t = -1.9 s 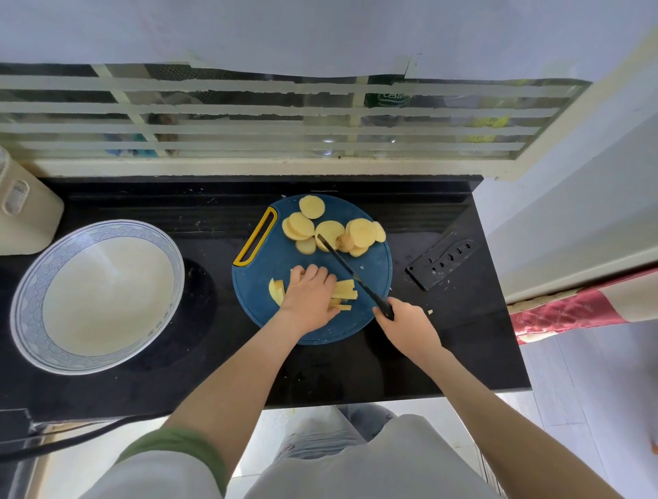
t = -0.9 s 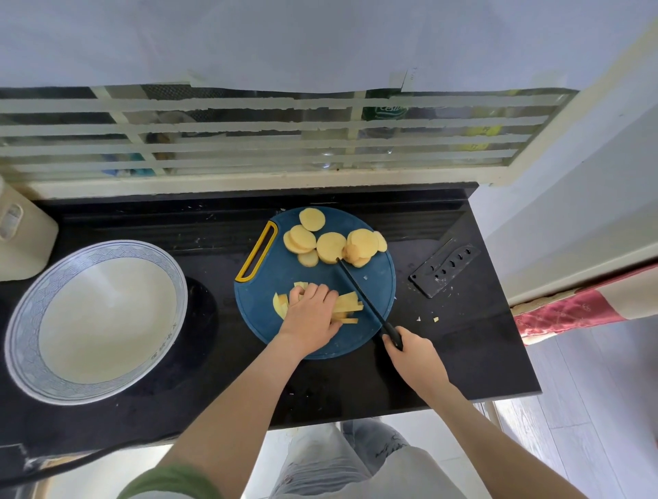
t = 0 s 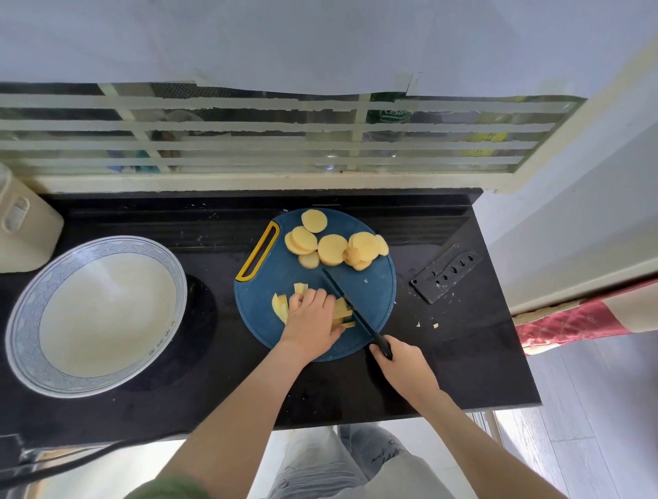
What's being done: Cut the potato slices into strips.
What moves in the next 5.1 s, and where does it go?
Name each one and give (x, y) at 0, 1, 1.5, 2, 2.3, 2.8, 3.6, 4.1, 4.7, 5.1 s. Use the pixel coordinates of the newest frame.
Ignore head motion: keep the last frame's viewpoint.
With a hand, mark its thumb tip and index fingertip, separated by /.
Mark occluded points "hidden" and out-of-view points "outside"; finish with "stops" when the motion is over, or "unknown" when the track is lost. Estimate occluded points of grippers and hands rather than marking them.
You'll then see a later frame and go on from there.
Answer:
black kitchen knife: (357, 314) (353, 281) (353, 277) (358, 287) (360, 288) (365, 286) (371, 309) (360, 312) (345, 308) (346, 297)
large bundle of potato strips: (338, 310) (332, 314) (332, 314) (332, 314) (332, 314) (332, 314) (335, 304) (328, 309) stops
small bunch of potato strips: (280, 307) hidden hidden hidden (287, 309) (288, 289) hidden hidden hidden hidden
few potato strips: (300, 288) (310, 290) (321, 290) (323, 293) (323, 293) (323, 293) (334, 284) (321, 293) hidden hidden
left hand: (347, 320)/(332, 295) (313, 296)/(300, 279) (319, 294)/(313, 279) (310, 284)/(305, 278) (293, 315)/(281, 296) (287, 295)/(276, 289) (351, 320)/(328, 276) (336, 323)/(315, 278) (335, 328)/(308, 283) (336, 324)/(308, 283)
right hand: (372, 343)/(375, 353) (369, 310)/(378, 324) (371, 307)/(381, 320) (374, 317)/(383, 329) (375, 319)/(381, 329) (380, 317)/(387, 328) (388, 335)/(392, 343) (376, 339)/(381, 349) (359, 340)/(360, 346) (360, 331)/(363, 341)

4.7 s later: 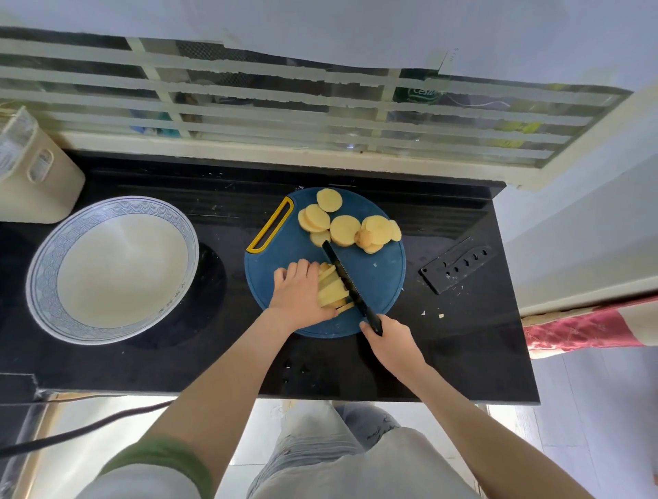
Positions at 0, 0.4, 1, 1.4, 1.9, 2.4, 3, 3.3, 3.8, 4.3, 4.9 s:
black kitchen knife: (353, 289) (355, 278) (351, 290) (353, 276) (342, 276) (352, 273) (351, 274) (343, 276) (344, 276) (348, 284) (345, 287)
left hand: (341, 308)/(317, 261) (342, 304)/(318, 260) (341, 309)/(317, 262) (329, 286)/(311, 256) (308, 267)/(306, 270) (319, 261)/(318, 260) (312, 274)/(315, 255) (305, 276)/(315, 255) (309, 277)/(314, 265) (309, 279)/(313, 263) (342, 302)/(315, 263)
right hand: (363, 321)/(364, 328) (365, 313)/(367, 323) (361, 322)/(363, 330) (364, 311)/(367, 322) (354, 309)/(357, 322) (361, 304)/(365, 317) (362, 306)/(366, 321) (355, 308)/(359, 321) (350, 309)/(351, 321) (355, 318)/(354, 326) (356, 322)/(356, 330)

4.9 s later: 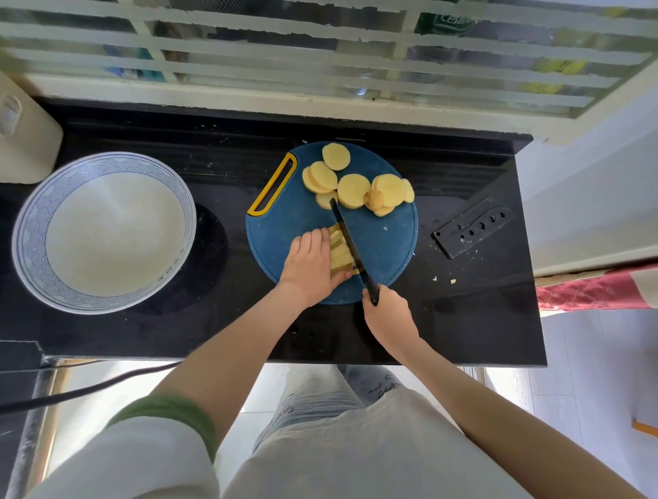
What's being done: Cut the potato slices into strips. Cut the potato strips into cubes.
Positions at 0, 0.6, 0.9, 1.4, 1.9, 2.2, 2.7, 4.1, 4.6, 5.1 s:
black kitchen knife: (354, 252) (355, 251) (363, 251) (367, 226) (367, 214) (363, 222) (368, 251) (384, 259) (369, 241) (369, 240)
left hand: (351, 268)/(321, 227) (350, 270)/(316, 235) (350, 267)/(321, 224) (351, 272)/(329, 230) (330, 218)/(336, 194) (308, 206)/(325, 186) (343, 218)/(359, 232) (360, 213)/(386, 201) (355, 286)/(331, 220) (359, 270)/(346, 229)
right hand: (365, 289)/(365, 296) (373, 287)/(374, 297) (377, 285)/(376, 296) (379, 261)/(377, 272) (382, 248)/(387, 263) (380, 256)/(387, 269) (396, 269)/(405, 268) (413, 276)/(420, 272) (391, 275)/(395, 290) (384, 276)/(387, 292)

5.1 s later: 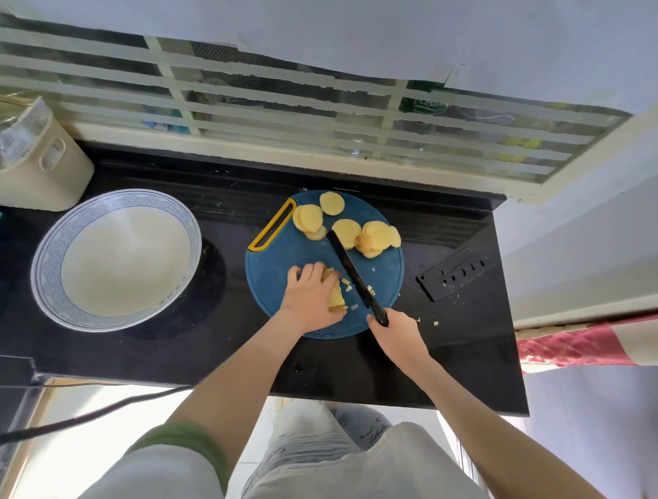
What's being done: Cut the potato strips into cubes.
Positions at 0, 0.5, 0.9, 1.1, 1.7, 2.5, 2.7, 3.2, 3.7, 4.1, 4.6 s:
black kitchen knife: (357, 279) (349, 289) (349, 283) (346, 287) (339, 288) (338, 285) (339, 285) (343, 279) (334, 285) stops
large bundle of potato strips: (332, 292) (325, 297) (320, 295) stops
left hand: (347, 307)/(337, 268) (337, 314)/(327, 264) (313, 317)/(296, 272) (305, 307)/(293, 284) (328, 315)/(311, 273) (292, 293)/(289, 292) (297, 289)/(293, 289) (330, 307)/(309, 267) stops
right hand: (370, 314)/(373, 329) (363, 322)/(365, 334) (364, 317)/(365, 327) (361, 320)/(363, 331) (354, 321)/(356, 333) (353, 317)/(355, 329) (352, 318)/(355, 329) (353, 316)/(353, 326) (348, 324)/(346, 334) stops

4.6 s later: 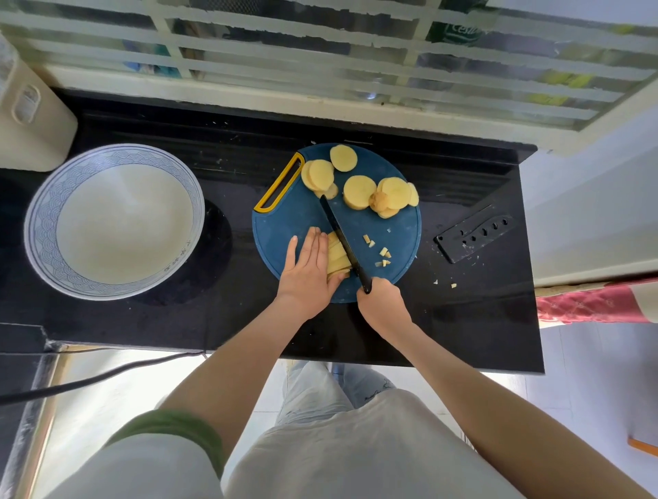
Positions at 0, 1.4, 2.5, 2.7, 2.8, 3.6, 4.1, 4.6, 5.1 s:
black kitchen knife: (345, 245) (343, 249) (356, 234) (369, 258) (370, 260) (383, 258) (388, 255) (383, 257) (372, 249)
large bundle of potato strips: (335, 255) (333, 259) (339, 267) (360, 276) (360, 276) (360, 276) (360, 276) (360, 276) (345, 270)
diced potato cubes: (380, 251) (380, 251) (365, 242) (375, 249) (378, 252) (396, 256) (390, 244) (379, 245) (379, 245)
left hand: (342, 268)/(322, 230) (334, 269)/(316, 237) (341, 254)/(331, 235) (336, 248)/(358, 243) (338, 248)/(358, 249) (374, 241)/(398, 244) (379, 230)/(402, 217) (354, 236)/(376, 235) (314, 249)/(314, 235)
right hand: (363, 287)/(363, 293) (362, 291)/(362, 297) (380, 271)/(385, 280) (397, 276)/(406, 273) (403, 278)/(412, 275) (415, 276)/(419, 267) (421, 273)/(428, 268) (423, 275)/(426, 266) (392, 277)/(399, 284)

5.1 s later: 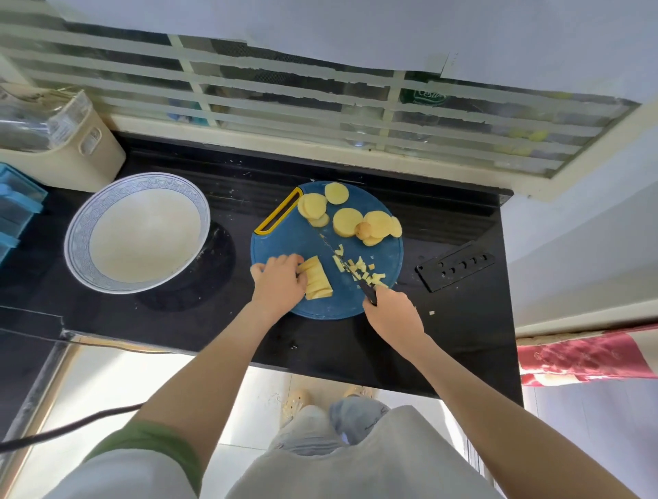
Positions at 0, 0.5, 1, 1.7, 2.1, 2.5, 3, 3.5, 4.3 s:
black kitchen knife: (351, 271) (322, 277) (328, 278) (326, 277) (327, 277) (327, 273) (339, 267) (322, 270) (323, 269)
large bundle of potato strips: (314, 279) (301, 276) (302, 276) (302, 272) (302, 271) (305, 274) (296, 277) stops
left hand: (300, 267)/(301, 256) (318, 290)/(304, 257) (319, 290)/(305, 259) (318, 288)/(304, 260) (315, 289)/(305, 260) (317, 289)/(306, 258) (304, 279)/(296, 254) (310, 287)/(300, 258) (309, 287)/(300, 262)
right hand: (367, 297)/(374, 304) (339, 315)/(336, 327) (336, 316)/(336, 326) (336, 317)/(339, 322) (338, 315)/(340, 321) (342, 310)/(345, 316) (355, 306)/(351, 315) (333, 310)/(332, 317) (339, 307)/(339, 314)

